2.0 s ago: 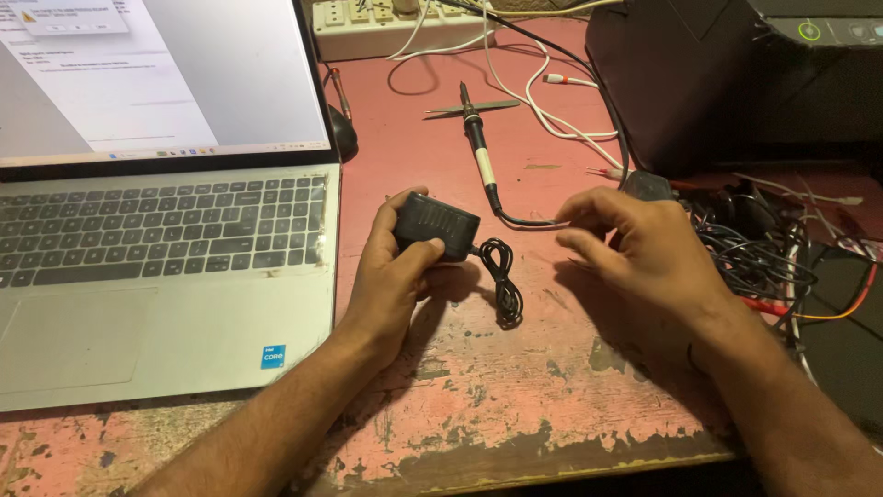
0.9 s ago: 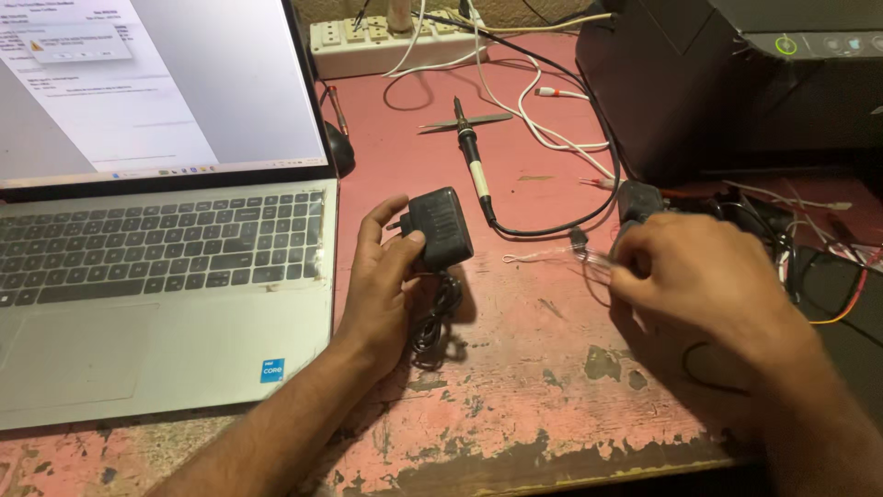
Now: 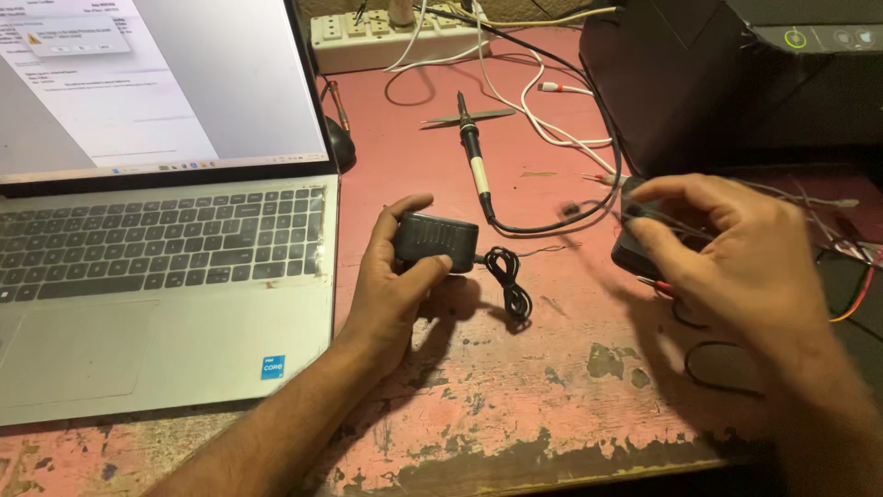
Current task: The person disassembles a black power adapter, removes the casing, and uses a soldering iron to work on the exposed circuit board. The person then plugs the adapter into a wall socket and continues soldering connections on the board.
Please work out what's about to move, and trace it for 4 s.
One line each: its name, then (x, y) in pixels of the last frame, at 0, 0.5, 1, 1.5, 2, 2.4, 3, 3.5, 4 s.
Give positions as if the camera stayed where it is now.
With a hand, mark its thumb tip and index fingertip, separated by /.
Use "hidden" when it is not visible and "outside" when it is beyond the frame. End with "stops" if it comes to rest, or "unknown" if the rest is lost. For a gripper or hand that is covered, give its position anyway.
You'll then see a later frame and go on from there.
black power adapter casing: (437, 242) (435, 246) (446, 259) (488, 283) (459, 249) (447, 250) (453, 254) (459, 257) (462, 258)
curved-tip tweezers: (669, 221) (620, 224) (575, 233) (560, 273) (544, 262) (531, 253) (511, 282) (514, 283) hidden
left hand: (440, 266)/(428, 207) (444, 266)/(427, 222) (446, 285)/(445, 236) (467, 309)/(477, 289) (480, 283)/(449, 211) (432, 258)/(438, 204) (452, 251)/(453, 217) (445, 246)/(462, 224) (455, 252)/(464, 226)
right hand: (636, 220)/(638, 191) (628, 229)/(615, 214) (583, 262)/(561, 256) (536, 304)/(530, 295) (557, 269)/(538, 268) (546, 266)/(552, 263) (528, 304)/(511, 265) (532, 297)/(515, 282) (530, 290)/(520, 272)

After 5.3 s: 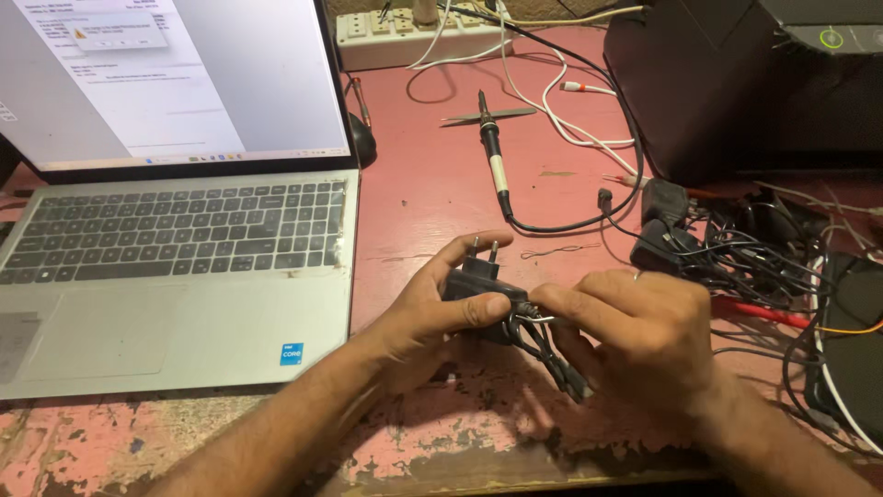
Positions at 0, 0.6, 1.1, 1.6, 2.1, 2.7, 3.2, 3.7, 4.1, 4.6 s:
black power adapter casing: (481, 291) (486, 291) (492, 308) (493, 301) (490, 293) (472, 280) stops
curved-tip tweezers: (542, 316) (551, 301) (552, 334) (558, 317) (558, 305) (564, 268) (563, 269) (565, 266) (571, 260) (535, 292)
left hand: (500, 302)/(505, 239) (497, 290)/(480, 213) (511, 344)/(508, 226) (503, 316)/(503, 237) (504, 301)/(493, 222) (500, 295)/(467, 215) (506, 299)/(470, 213) (505, 313)/(479, 223) (499, 311)/(472, 222) (505, 315)/(480, 214)
right hand: (556, 311)/(540, 292) (548, 310)/(539, 273) (574, 335)/(552, 313) (558, 318)/(548, 297) (561, 316)/(541, 287) (560, 281)/(557, 258) (556, 283)/(562, 265) (557, 284)/(551, 253) (573, 271)/(561, 246) (570, 314)/(539, 281)

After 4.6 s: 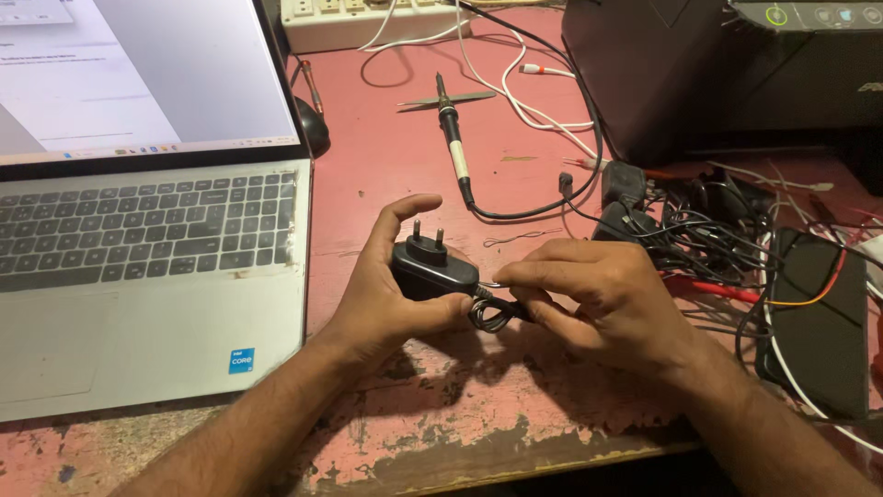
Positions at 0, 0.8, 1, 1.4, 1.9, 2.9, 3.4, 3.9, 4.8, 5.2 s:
black power adapter casing: (433, 272) (436, 262) (449, 208) (455, 198) (452, 206) (455, 210) (449, 209) (423, 213) (458, 276) (456, 267)
curved-tip tweezers: (494, 286) (558, 191) (542, 184) (516, 149) (458, 108) (437, 106) stops
straight metal tweezers: (447, 101) (447, 101) (447, 101) (447, 101) (447, 101) (445, 96) (514, 58) (519, 144) (594, 197) (581, 231)
left hand: (467, 309)/(440, 204) (441, 203)/(444, 225) (464, 149)/(438, 182) (464, 161)/(443, 169) (460, 158)/(448, 166) (460, 168)/(437, 174) (466, 168)/(434, 173) (475, 163)/(475, 174) (437, 173)/(472, 202) (436, 178)/(460, 205)
right hand: (533, 305)/(501, 273) (558, 222)/(549, 184) (545, 223)/(550, 209) (550, 189)/(550, 164) (478, 120)/(476, 107) (492, 99)/(493, 92) (560, 37)/(546, 32) (589, 182)/(570, 172) (611, 225)/(581, 249) (591, 248)/(562, 260)

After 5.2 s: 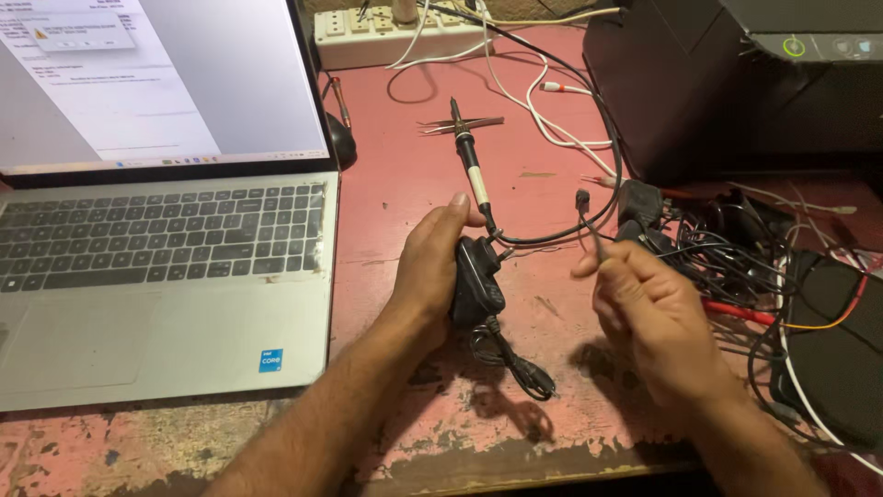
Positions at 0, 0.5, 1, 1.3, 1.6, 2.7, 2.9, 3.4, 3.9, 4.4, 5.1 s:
black power adapter casing: (476, 282) (473, 275) (481, 275) (479, 277) (478, 277) (463, 263) (460, 260) (461, 268) (474, 308) (472, 296) (487, 293)
adapter circuit board with cord: hidden hidden hidden hidden hidden hidden hidden hidden (487, 264) (518, 261) (541, 267)
black two-pin adapter cover: hidden hidden hidden hidden hidden hidden hidden (465, 227) (545, 270) (579, 266) (604, 263)
straight metal tweezers: (600, 255) (511, 314) (510, 312) (507, 312) (503, 306) (494, 291) (506, 283) (537, 263) (569, 242) (604, 243) (603, 238)
left hand: (459, 197)/(481, 222) (454, 199)/(480, 244) (449, 199)/(490, 250) (441, 193)/(491, 246) (434, 199)/(497, 239) (401, 203)/(474, 215) (395, 204)/(468, 215) (413, 184)/(461, 198) (460, 191)/(475, 206) (502, 238)/(511, 250) (507, 238)/(515, 252)
right hand: (609, 267)/(580, 278) (533, 332)/(518, 317) (525, 327)/(504, 324) (532, 328)/(514, 308) (534, 326)/(514, 298) (505, 305)/(494, 289) (496, 300)/(483, 286) (540, 276)/(525, 287) (551, 271)/(538, 269) (593, 263)/(570, 258) (586, 271)/(573, 267)

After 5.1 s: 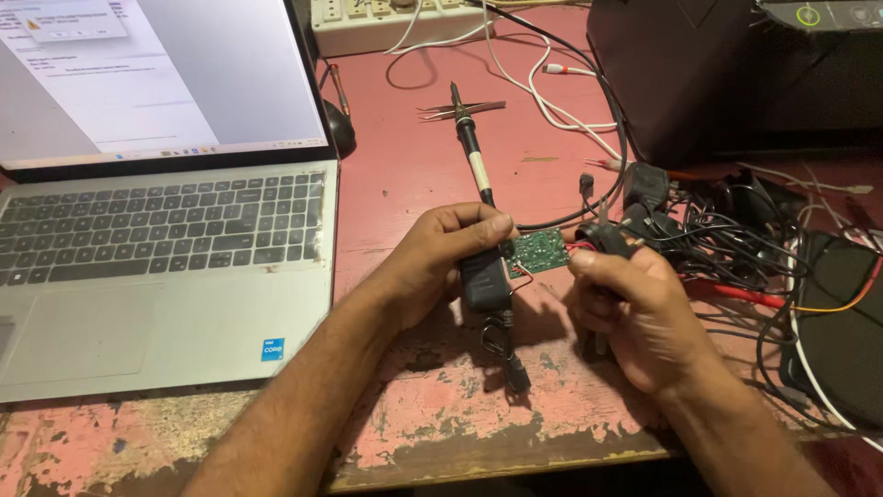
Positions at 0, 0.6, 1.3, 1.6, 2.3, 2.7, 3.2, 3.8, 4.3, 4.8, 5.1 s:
black power adapter casing: (484, 277) (491, 277) (479, 294) (500, 325) (478, 256) (475, 255) (478, 261) (488, 274) (486, 271) (488, 272) (496, 302)
adapter circuit board with cord: (539, 250) (550, 253) (534, 257) (547, 279) (526, 254) (523, 253) (528, 266) (540, 284) (536, 276) (544, 281) (544, 265)
black two-pin adapter cover: (604, 244) (654, 279) (617, 250) (630, 259) (594, 250) (577, 264) (575, 281) (580, 299) (579, 290) (569, 304) (547, 294)
straight metal tweezers: (603, 218) (612, 219) (622, 220) (617, 228) (610, 244) (605, 253) (603, 262) (610, 255) (619, 261) (617, 259) (610, 259)
left hand: (503, 220)/(513, 235) (499, 215)/(517, 224) (499, 243)/(521, 237) (510, 296)/(530, 288) (507, 285)/(520, 232) (498, 282)/(518, 235) (509, 293)/(529, 244) (517, 313)/(537, 263) (513, 310)/(533, 255) (525, 312)/(536, 261) (520, 278)/(531, 206)
right hand: (586, 253)/(573, 250) (592, 273)/(626, 241) (582, 271)/(589, 252) (586, 279)/(604, 237) (570, 272)/(583, 247) (569, 282)/(599, 222) (563, 280)/(567, 244) (580, 264)/(573, 259) (586, 276)/(573, 258) (579, 273)/(573, 259) (569, 283)/(566, 246)

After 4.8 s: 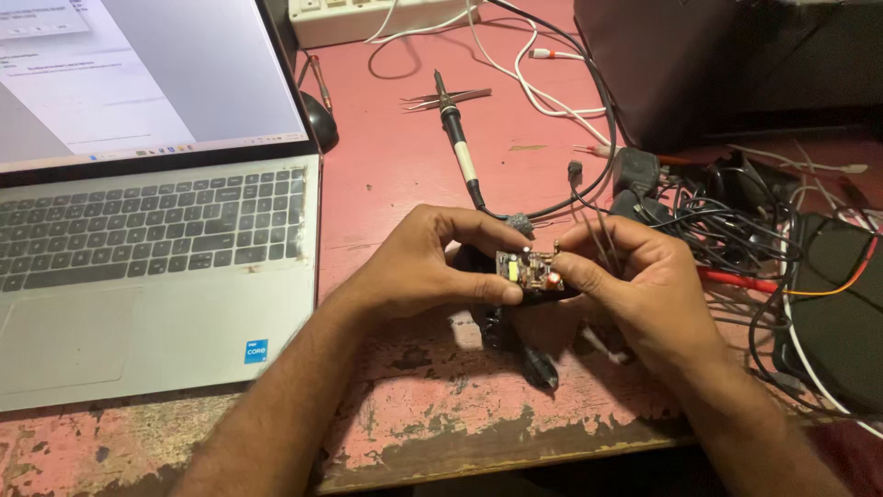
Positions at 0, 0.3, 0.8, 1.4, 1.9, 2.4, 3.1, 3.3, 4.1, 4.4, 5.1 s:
black power adapter casing: (473, 262) (483, 293) (478, 268) (473, 253) (479, 258) (486, 273) (489, 265) (485, 271) (425, 216) (419, 217) (364, 221)
adapter circuit board with cord: (531, 271) (530, 254) (536, 243) (504, 219) (512, 219) (515, 233) (539, 231) (546, 250) (533, 217) (540, 208) (502, 203)
black two-pin adapter cover: (555, 293) (532, 283) (553, 300) (541, 244) (541, 244) (541, 244) hidden hidden (510, 272) (518, 260) (449, 221)
straight metal tweezers: (604, 246) (597, 245) (592, 243) (539, 279) (526, 278) (536, 288) (539, 274) (541, 282) (564, 269) (590, 234) (607, 232)
left hand: (512, 302)/(522, 250) (506, 268)/(516, 194) (499, 326)/(503, 210) (512, 288)/(487, 247) (517, 298)/(497, 221) (520, 331)/(511, 186) (498, 308)/(526, 155) (509, 325)/(541, 157) (457, 242)/(429, 184) (451, 195)/(420, 158) (467, 232)/(454, 208)
right hand: (567, 261)/(561, 247) (556, 272)/(553, 234) (565, 254)/(553, 235) (523, 302)/(525, 266) (527, 296)/(519, 269) (540, 302)/(539, 297) (536, 291)/(540, 314) (537, 298)/(547, 323) (544, 281)/(536, 284) (580, 255)/(568, 239) (600, 255)/(580, 220)

